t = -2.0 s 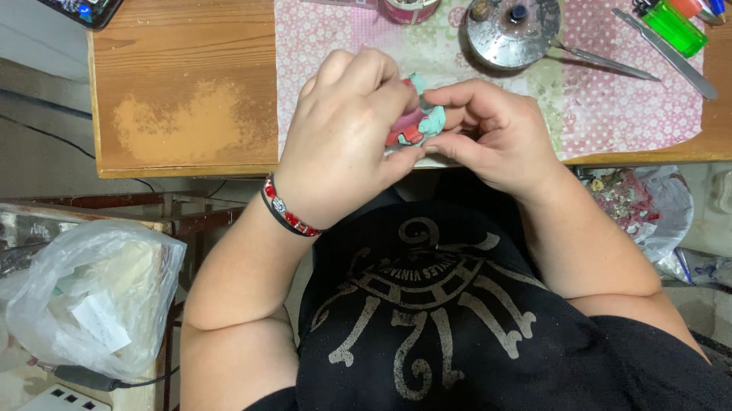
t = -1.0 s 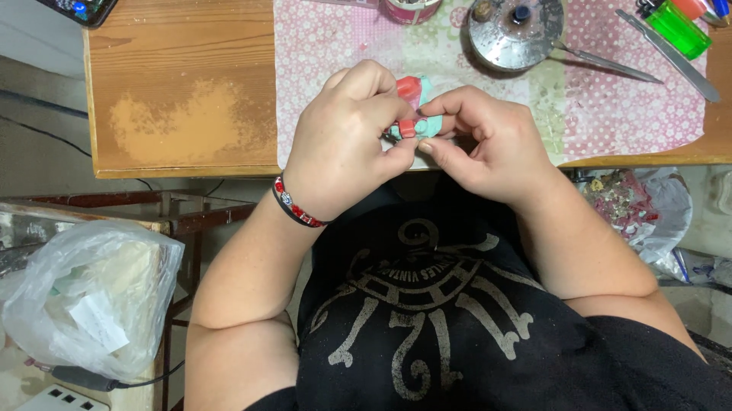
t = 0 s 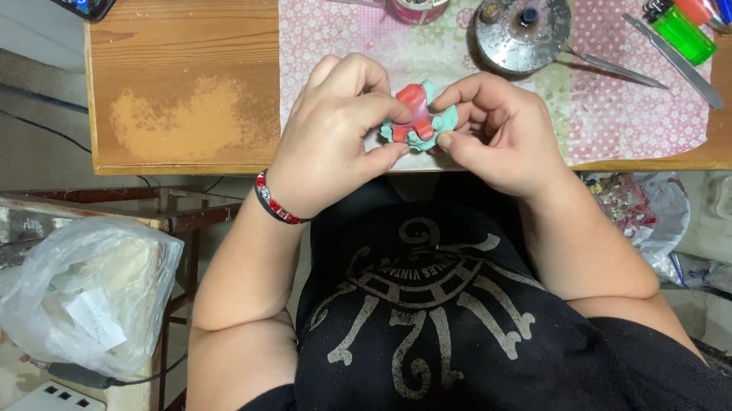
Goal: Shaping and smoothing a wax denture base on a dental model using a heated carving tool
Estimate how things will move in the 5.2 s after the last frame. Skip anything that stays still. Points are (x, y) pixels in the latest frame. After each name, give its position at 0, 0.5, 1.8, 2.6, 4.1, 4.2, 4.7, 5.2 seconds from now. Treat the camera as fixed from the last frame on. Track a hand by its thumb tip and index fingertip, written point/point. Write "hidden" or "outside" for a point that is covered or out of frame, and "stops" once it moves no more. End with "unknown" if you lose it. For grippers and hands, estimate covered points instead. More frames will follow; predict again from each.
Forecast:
pink and red wax denture base: (412, 112) (415, 108) (413, 104) (338, 56) (332, 71) (332, 71) (346, 80) (401, 39)
mint green dental model: (426, 119) (428, 117) (426, 114) (435, 87) (256, 55) stops
metal wax carving tool: (613, 67) (613, 67) (613, 67) (613, 67) (613, 67) (613, 67) (612, 64) (702, 10)
left hand: (407, 141)/(409, 119) (402, 135)/(414, 119) (400, 121)/(401, 113) (336, 107)/(338, 83) (287, 79)/(219, 4) (289, 80)/(226, 3) (327, 76)/(322, 78) (371, 53)/(374, 35)
right hand: (438, 139)/(437, 109) (430, 145)/(437, 104) (429, 141)/(432, 118) (447, 130)/(464, 105) (705, 185)/(709, 203) (720, 182)/(700, 191) (629, 76)/(636, 68) (636, 67)/(650, 39)

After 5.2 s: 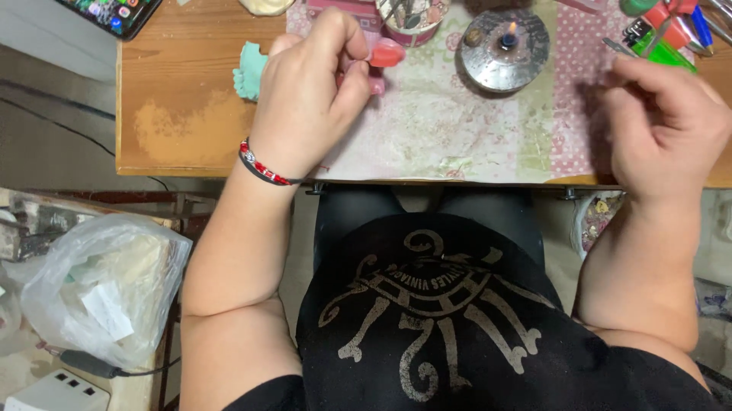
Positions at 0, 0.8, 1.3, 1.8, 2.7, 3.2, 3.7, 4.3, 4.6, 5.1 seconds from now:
pink and red wax denture base: (380, 59) (424, 29) (420, 30) (426, 33) (434, 35) (447, 34) (439, 30) (443, 23) (440, 22) (441, 15)
metal wax carving tool: (657, 37) (601, 49) (600, 50) (602, 51) (602, 51) (606, 51) outside outside outside (608, 11)
left hand: (354, 71)/(355, 55) (415, 36)/(429, 29) (416, 42)/(434, 9) (403, 33)/(436, 19) (410, 49)/outside (430, 36)/(416, 17) (418, 30)/(407, 31) (417, 24)/(417, 21) (410, 26)/(406, 29) (414, 26)/(407, 29)
right hand: (607, 87)/(617, 61) (603, 31)/(586, 36) (617, 29)/(592, 37) (618, 29)/(591, 39) (615, 31)/(590, 39) (625, 28)/(600, 36) outside outside outside outside

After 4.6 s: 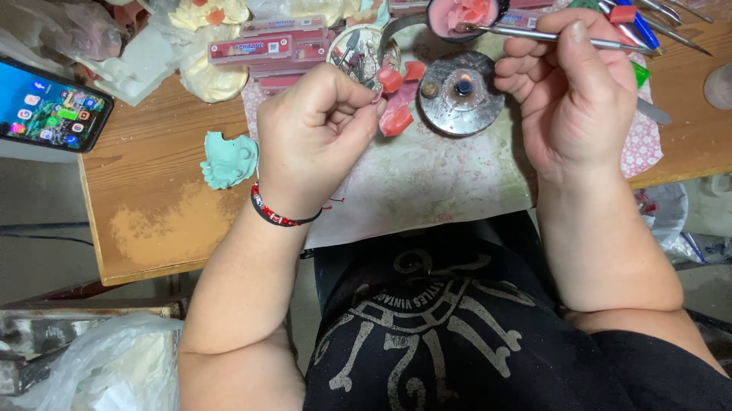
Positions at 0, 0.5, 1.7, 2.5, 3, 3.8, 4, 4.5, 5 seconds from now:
pink and red wax denture base: (398, 97) (397, 91) (417, 107) (411, 106) (410, 104) stops
metal wax carving tool: (564, 39) (557, 48) (511, 111) (514, 117) (492, 149) (496, 157) (488, 158) (482, 155) (487, 158)
left hand: (369, 105)/(365, 112) (372, 104)/(367, 111) (384, 111)/(384, 124) (384, 113)/(381, 122) (385, 113)/(378, 122) stops
right hand: (569, 26)/(544, 27) (576, 36)/(546, 38) (519, 106)/(503, 102) (519, 116)/(508, 108) (502, 149)/(471, 138) (496, 163)/(473, 150) (491, 165)/(469, 149) (480, 166)/(459, 154) (485, 170)/(465, 158)

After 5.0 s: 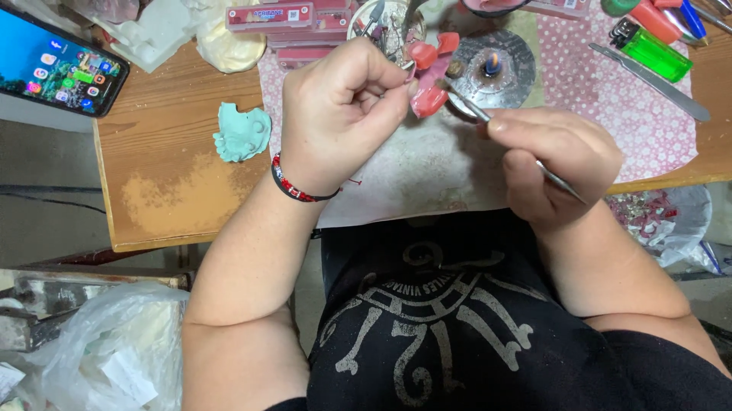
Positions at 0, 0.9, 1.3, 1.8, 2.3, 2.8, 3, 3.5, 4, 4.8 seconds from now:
pink and red wax denture base: (431, 75) (428, 68) (422, 69) (404, 65) (404, 83) (404, 73) (400, 72) (404, 101) (401, 85) (406, 80)
metal wax carving tool: (514, 142) (587, 100) (590, 86) stops
left hand: (402, 87)/(397, 95) (407, 76)/(390, 89) (401, 72)/(375, 73) (390, 76)/(405, 14) (394, 81)/(410, 66) (399, 79)/(411, 42) (397, 95)/(415, 24) (399, 91)/(407, 73) (394, 86)/(410, 57) (380, 79)/(402, 62)
right hand: (511, 154)/(489, 141) (598, 89)/(573, 82) (602, 62)/(578, 72) (601, 61)/(578, 71) (603, 60)/(579, 70) stops

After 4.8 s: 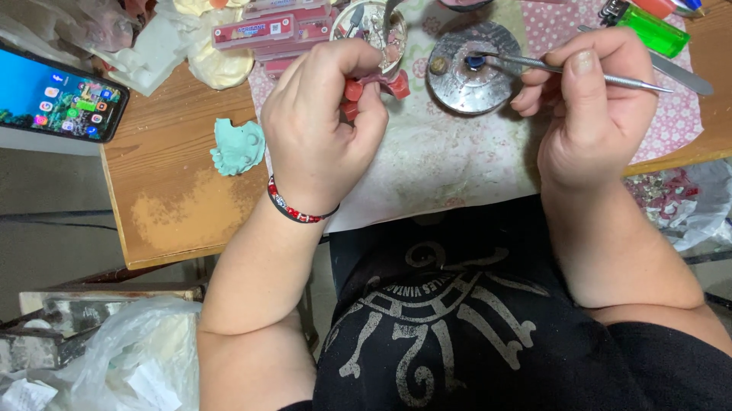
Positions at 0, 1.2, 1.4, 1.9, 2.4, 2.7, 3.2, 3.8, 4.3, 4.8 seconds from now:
pink and red wax denture base: (380, 87) (398, 94) (400, 97) stops
metal wax carving tool: (572, 72) (506, 133) (495, 135) (490, 138) (493, 135) (497, 133) (500, 130) (501, 131) (497, 141) (493, 141)
left hand: (355, 88)/(372, 70) (356, 98)/(379, 91) (357, 100)/(380, 92) (356, 105)/(383, 93) (356, 103)/(380, 98) stops
right hand: (581, 48)/(562, 56) (511, 138)/(483, 118) (496, 142)/(472, 121) (490, 148)/(466, 127) (494, 143)/(472, 122) (495, 138)/(473, 120) (501, 135)/(477, 117) (502, 137)/(476, 118) (494, 153)/(472, 133) (491, 153)/(469, 135)

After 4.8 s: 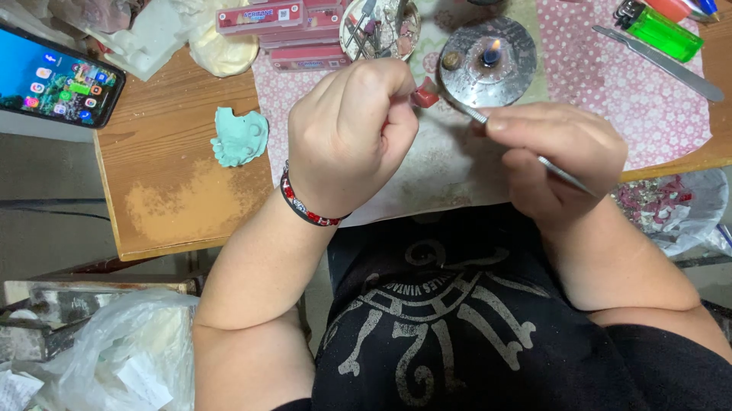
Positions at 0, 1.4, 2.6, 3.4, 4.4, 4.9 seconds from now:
pink and red wax denture base: (423, 94) (403, 90) (405, 83) (388, 70) (399, 81) (412, 91)
metal wax carving tool: (514, 139) (617, 46) (551, 124) (572, 77) (585, 67) (549, 111)
left hand: (372, 93)/(399, 91) (372, 85)/(390, 81) (392, 73)/(364, 68) (374, 67)/(351, 31) (370, 92)/(400, 32) (382, 99)/(391, 45)
right hand: (511, 151)/(487, 132) (603, 41)/(584, 17) (549, 137)/(528, 99) (561, 76)/(558, 59) (582, 55)/(573, 51) (551, 112)/(530, 98)

